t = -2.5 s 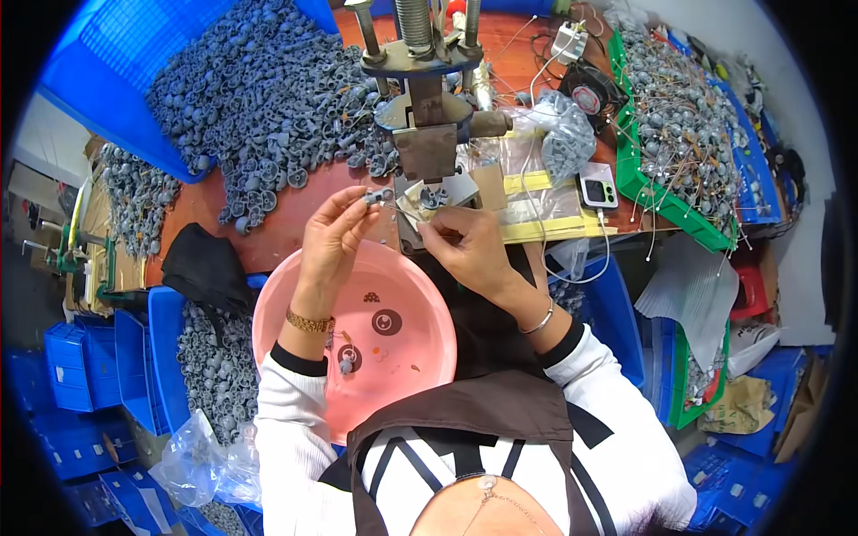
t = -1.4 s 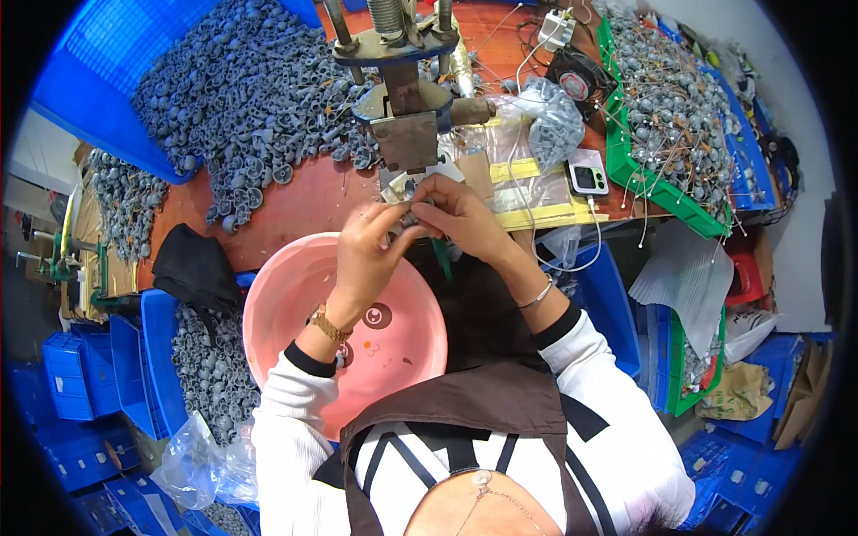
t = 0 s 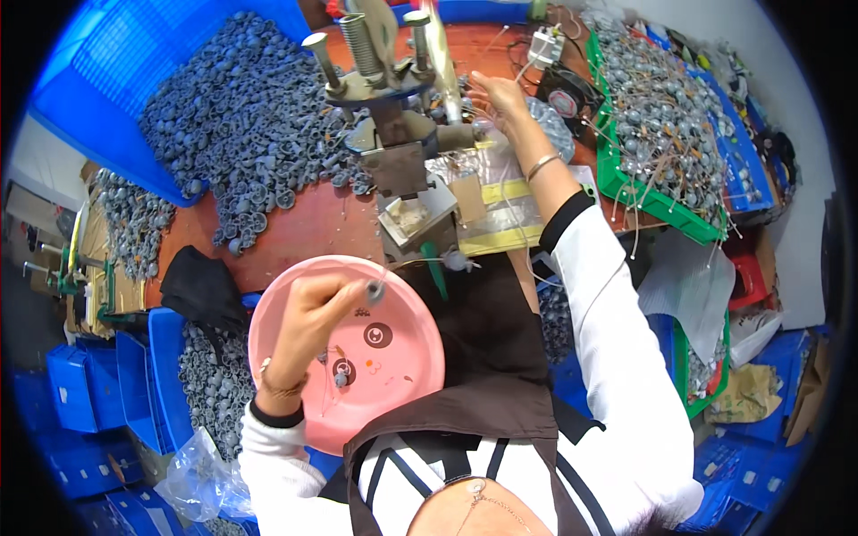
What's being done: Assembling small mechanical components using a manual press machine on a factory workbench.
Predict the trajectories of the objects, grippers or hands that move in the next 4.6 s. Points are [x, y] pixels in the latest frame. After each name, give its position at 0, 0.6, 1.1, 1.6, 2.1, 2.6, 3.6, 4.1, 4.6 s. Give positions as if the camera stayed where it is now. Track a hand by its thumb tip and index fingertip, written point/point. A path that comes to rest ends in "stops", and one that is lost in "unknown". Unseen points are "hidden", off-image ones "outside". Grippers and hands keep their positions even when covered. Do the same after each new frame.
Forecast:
wire with grey ball: [422, 264] [321, 331] [321, 331] [321, 331] [321, 331] [321, 331] [321, 331] hidden hidden
grey plastic half shell: [374, 289] [314, 352] [314, 352] [314, 352] [314, 352] [314, 352] hidden hidden hidden
grey plastic half shell: [374, 293] [314, 356] [314, 356] [314, 356] [314, 356] [314, 356] hidden hidden hidden
wire with grey ball: hidden [504, 13] [547, 143] [557, 189] [547, 201] [537, 218] [408, 252] [418, 259] [422, 257]
grey plastic half shell: hidden [275, 190] [409, 221] [399, 215] [412, 215] stops
grey plastic half shell: hidden hidden hidden hidden hidden hidden [362, 227] [379, 243] [409, 260]
left hand: [366, 286]/[365, 307] [299, 197]/[284, 193] [409, 238]/[409, 216] [407, 220]/[397, 207] [357, 172]/[344, 152] [305, 133]/[292, 121] [361, 237]/[362, 214] [378, 254]/[373, 235] [406, 277]/[414, 257]
right hand: [473, 73]/[475, 77] outside [575, 133]/[546, 128] [598, 172]/[567, 176] [584, 178]/[551, 191] [554, 195]/[530, 212] [423, 254]/[429, 256] [422, 267]/[437, 274] [418, 260]/[415, 272]

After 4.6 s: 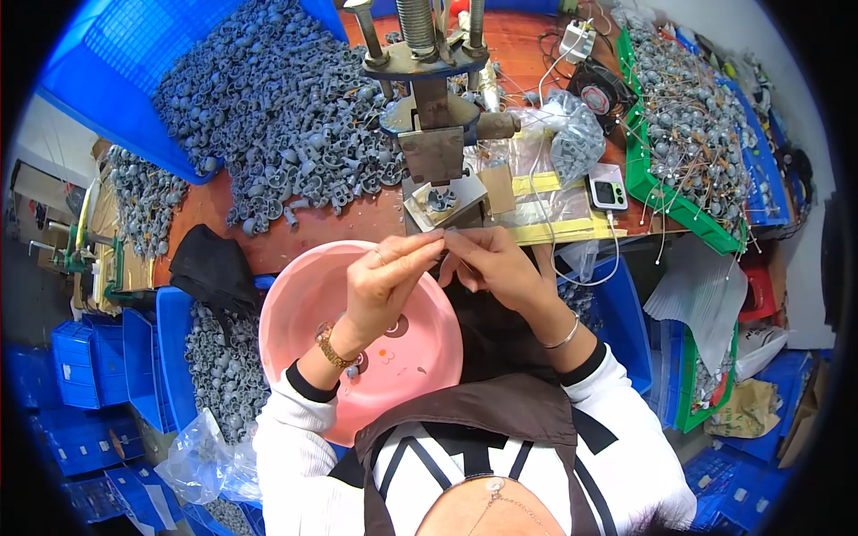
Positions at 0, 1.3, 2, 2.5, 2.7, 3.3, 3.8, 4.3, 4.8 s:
press lever with red knob: [487, 78] [478, 44] [483, 59] stops
wire with grey ball: [445, 244] [446, 228] [422, 259] [342, 362] [342, 362] hidden hidden hidden hidden
grey plastic half shell: [441, 201] [435, 197] [400, 272] [328, 340] stops
grey plastic half shell: [432, 247] [432, 192] [401, 267] [328, 336] stops
wire with grey ball: hidden hidden hidden [506, 42] [515, 53] [535, 14] [504, 57] [490, 47] [544, 18]
grey plastic half shell: hidden hidden hidden hidden [314, 191] [402, 197] [435, 199] stops
left hand: [432, 265]/[444, 245] [430, 208]/[428, 198] [385, 272]/[384, 300] [310, 199]/[305, 188] [319, 194]/[317, 183] [403, 210]/[396, 188] [442, 213]/[425, 188] [343, 209]/[334, 204] [331, 197]/[329, 179]
right hand: [446, 248]/[441, 260] [478, 37]/[469, 25] [501, 80]/[505, 75] [511, 31]/[505, 42] [520, 46]/[514, 61] outside [517, 44]/[507, 51] [503, 29]/[489, 38] outside/[562, 4]

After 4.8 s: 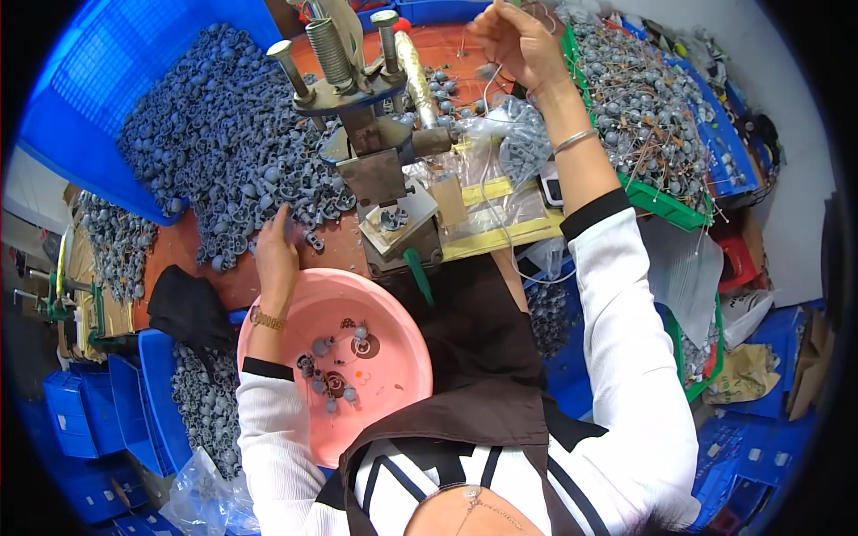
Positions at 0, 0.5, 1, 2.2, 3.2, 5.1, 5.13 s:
press lever with red knob: [416, 78] [416, 78] [416, 78] [416, 78] [439, 49] [413, 83] [413, 83]
wire with grey ball: [472, 29] [398, 257] [402, 262] [390, 250] [399, 239] hidden hidden
grey plastic half shell: [284, 214] [361, 246] [360, 246] [408, 238] [383, 218] hidden hidden
left hand: [291, 230]/[288, 212] [363, 252]/[348, 234] [366, 250]/[351, 236] [360, 257]/[331, 220] [384, 233]/[378, 220] [391, 232]/[387, 212] [392, 232]/[387, 211]
right hand: [506, 5]/[489, 12] [421, 263]/[431, 268] [420, 275]/[432, 278] [400, 244]/[401, 240] [426, 107]/[428, 73] [501, 191]/[483, 197] [500, 191]/[482, 198]

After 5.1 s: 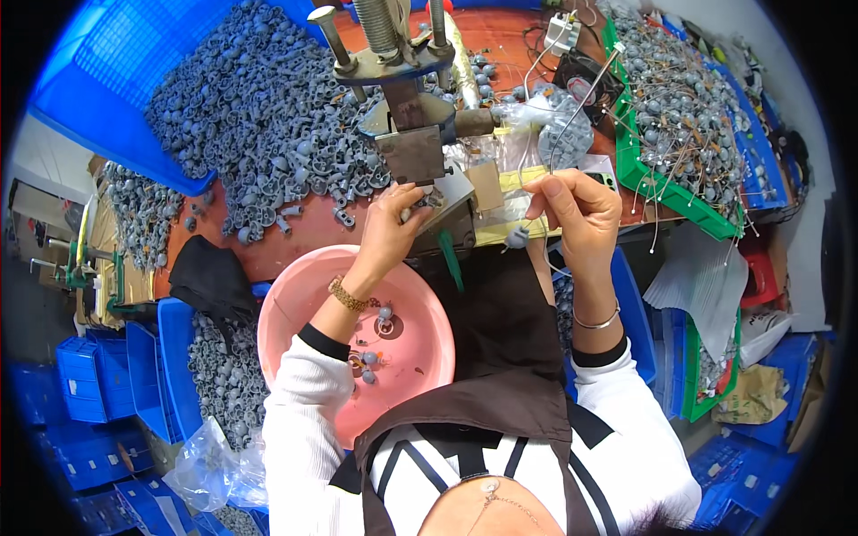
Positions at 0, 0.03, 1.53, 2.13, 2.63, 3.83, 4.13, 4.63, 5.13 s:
press lever with red knob: [463, 63] [463, 63] [463, 63] [463, 63] [463, 63] [513, 255] [461, 68] stops
wire with grey ball: [551, 167] [551, 168] [424, 240] [434, 248] [430, 226] [425, 216] [406, 248] [315, 377] [315, 377]
grey plastic half shell: [425, 198] [425, 199] [428, 201] [428, 201] [428, 201] [414, 203] [425, 238] [314, 356] [314, 356]
grey plastic half shell: hidden hidden [396, 220] [422, 240] [444, 216] [413, 199] [424, 232] [312, 352] [312, 352]
wire with grey ball: hidden hidden hidden hidden hidden hidden hidden [534, 83] [608, 80]
left hand: [427, 213]/[424, 192] [428, 212]/[424, 191] [393, 233]/[394, 210] [405, 253]/[426, 221] [371, 230]/[370, 200] [418, 213]/[411, 203] [408, 255]/[404, 268] [237, 227]/[230, 224] [218, 193]/[210, 197]
right hand: [548, 180]/[528, 185] [546, 180]/[526, 185] [435, 244]/[454, 251] [440, 225]/[431, 241] [443, 217]/[444, 210] [459, 241]/[489, 226] [527, 59]/[530, 54] [531, 81]/[532, 80] [618, 49]/[603, 43]

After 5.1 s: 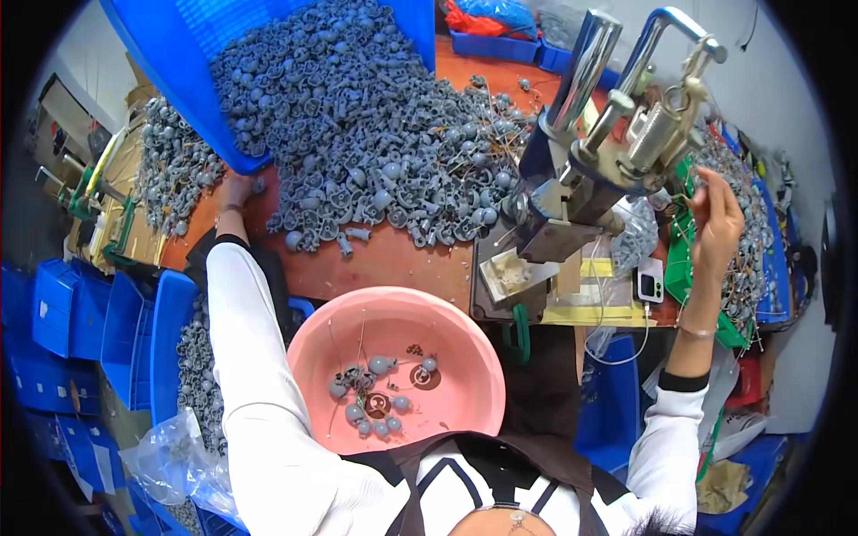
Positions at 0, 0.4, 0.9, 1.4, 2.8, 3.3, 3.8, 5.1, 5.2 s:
press lever with red knob: [621, 141] [621, 141] [621, 141] [621, 141] [621, 141] [621, 141] [621, 141] [605, 341] [610, 292]
wire with grey ball: [692, 196] [671, 252] [671, 322] [622, 346] [508, 315] [513, 319] [532, 289] [509, 280] [481, 282]
grey plastic half shell: [256, 184] [276, 181] [339, 189] [508, 269] [518, 269] [518, 269] [518, 269] [496, 264] [494, 268]
grey plastic half shell: hidden hidden hidden hidden [487, 289] [508, 311] [540, 295] [496, 260] [494, 264]
left hand: [247, 178]/[236, 180] [281, 182]/[281, 173] [340, 189]/[339, 173] [509, 274]/[498, 255] [477, 293]/[485, 279] [498, 309]/[510, 301] [480, 296]/[467, 251] [493, 275]/[482, 270] [485, 289]/[469, 292]
right hand: [708, 172]/[697, 161] [668, 252]/[650, 240] [653, 331]/[648, 313] [616, 347]/[609, 336] [526, 330]/[531, 331] [526, 326]/[526, 329] [545, 288]/[542, 286] [577, 344]/[604, 329] [621, 258]/[636, 228]

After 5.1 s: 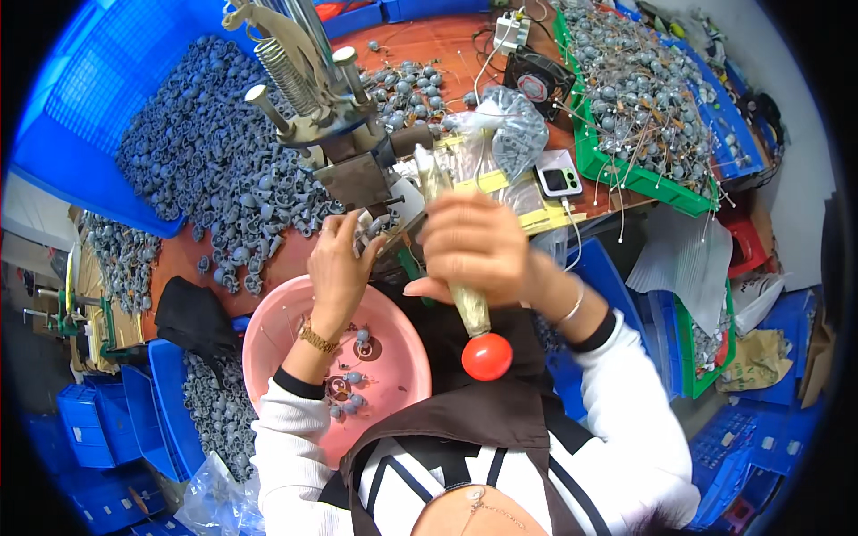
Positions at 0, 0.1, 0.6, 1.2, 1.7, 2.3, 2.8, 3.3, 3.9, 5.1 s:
press lever with red knob: [457, 261] [441, 210] [390, 84] stops
wire with grey ball: [395, 233] [367, 244] [346, 361] [346, 361] hidden hidden hidden hidden hidden hidden
grey plastic half shell: [375, 224] [373, 228] [311, 392] [311, 392] hidden hidden hidden hidden hidden hidden
grey plastic half shell: [375, 220] [373, 224] [310, 388] [310, 388] hidden hidden hidden hidden hidden hidden
wire with grey ball: hidden hidden [443, 51] [500, 63] [499, 213] [492, 239] [485, 242] [492, 240] [396, 268] [395, 252]
grey plastic half shell: hidden hidden hidden hidden [313, 243] [345, 229] [376, 225] [382, 220] stops
grey plastic half shell: hidden hidden hidden hidden hidden hidden hidden [310, 225] [341, 240] [381, 259]
left hand: [374, 235]/[364, 233] [368, 249]/[358, 258] [266, 357]/[262, 355] [207, 253]/[209, 255] [325, 235]/[320, 220] [356, 234]/[348, 215] [383, 234]/[380, 223] [315, 238]/[314, 224] [338, 249]/[335, 227] [379, 265]/[368, 241]
right hand: [416, 274]/[433, 250] [433, 171]/[431, 135] [446, 48]/[444, 46] [551, 72]/[516, 38] [522, 220]/[507, 202] [503, 243]/[494, 233] [495, 243]/[486, 235] [507, 235]/[497, 245] [412, 273]/[427, 284] [397, 242]/[397, 238]

